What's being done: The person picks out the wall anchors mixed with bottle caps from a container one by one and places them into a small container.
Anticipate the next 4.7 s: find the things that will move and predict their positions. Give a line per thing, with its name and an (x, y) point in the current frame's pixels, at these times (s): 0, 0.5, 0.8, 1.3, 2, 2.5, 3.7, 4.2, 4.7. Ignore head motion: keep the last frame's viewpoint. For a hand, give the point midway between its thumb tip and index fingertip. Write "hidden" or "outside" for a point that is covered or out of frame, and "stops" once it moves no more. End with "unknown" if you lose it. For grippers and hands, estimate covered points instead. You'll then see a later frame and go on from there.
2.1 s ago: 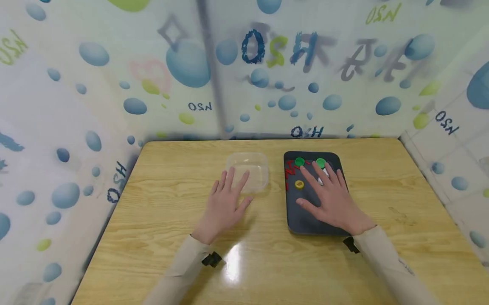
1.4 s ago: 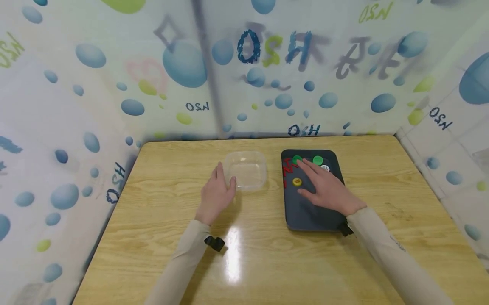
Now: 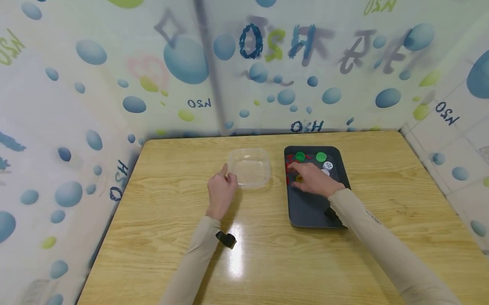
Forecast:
red plastic wall anchor: (288, 179) (288, 179) (288, 179) (288, 178) (292, 171) (297, 166) (273, 160) (262, 162) (254, 164)
right hand: (286, 178) (284, 177) (283, 175) (283, 178) (288, 175) (293, 169) (267, 162) (257, 165) (247, 167)

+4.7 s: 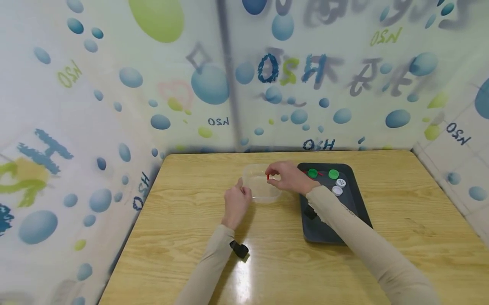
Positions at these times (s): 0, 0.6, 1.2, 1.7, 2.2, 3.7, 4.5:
red plastic wall anchor: (268, 177) (263, 177) (262, 187) stops
right hand: (262, 179) (258, 179) (262, 176) (283, 171) (297, 174) (302, 182) (303, 177)

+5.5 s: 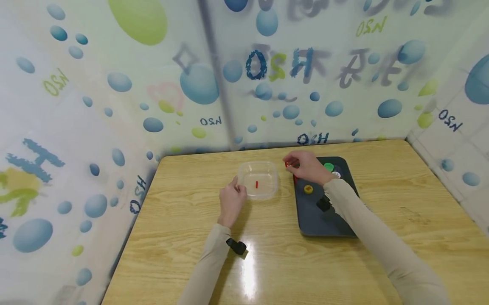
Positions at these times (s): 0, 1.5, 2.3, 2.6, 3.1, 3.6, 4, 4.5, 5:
red plastic wall anchor: (287, 164) (256, 172) (261, 187) stops
right hand: (280, 166) (251, 174) (268, 168) (281, 166) (292, 172) (292, 179) stops

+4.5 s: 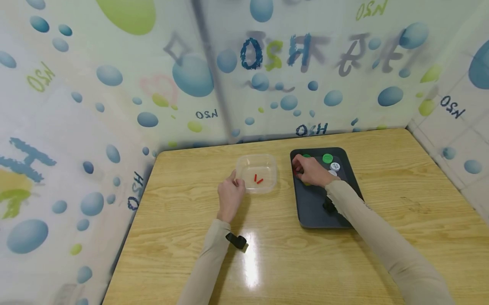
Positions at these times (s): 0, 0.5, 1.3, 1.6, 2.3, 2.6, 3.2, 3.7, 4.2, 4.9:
red plastic wall anchor: (295, 169) (295, 169) (297, 160) (294, 159) (274, 158) (270, 157) (261, 162) (257, 167) (262, 178) (262, 178)
right hand: (290, 170) (290, 170) (292, 162) (286, 161) (267, 159) (262, 160) (254, 164) (251, 168) (256, 163) (289, 156)

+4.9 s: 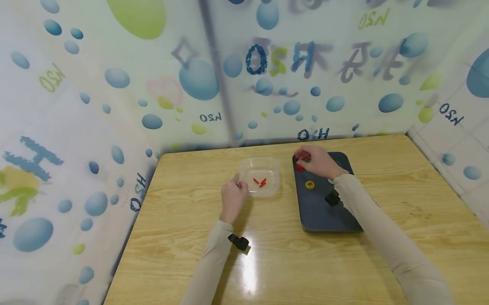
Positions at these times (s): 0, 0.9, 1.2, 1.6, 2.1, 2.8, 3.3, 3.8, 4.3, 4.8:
red plastic wall anchor: hidden (303, 169) (303, 169) (304, 169) (304, 170) (303, 172) (308, 172) (307, 169) (296, 163) (282, 160)
right hand: (292, 159) (302, 170) (302, 170) (302, 170) (300, 172) (304, 174) (305, 174) (303, 170) (295, 162) (281, 161)

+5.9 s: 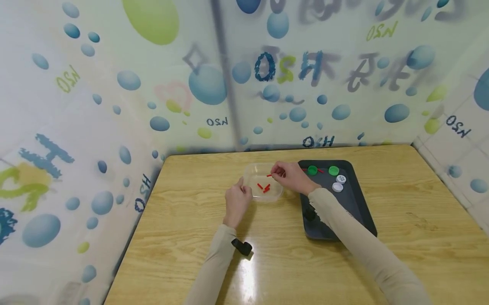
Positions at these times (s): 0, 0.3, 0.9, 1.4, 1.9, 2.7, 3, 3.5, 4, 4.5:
red plastic wall anchor: (270, 175) (266, 175) (260, 176) (272, 179) stops
right hand: (268, 175) (264, 176) (258, 175) (263, 173) (276, 168) (300, 170) (300, 172) (299, 173) (299, 176) (299, 178)

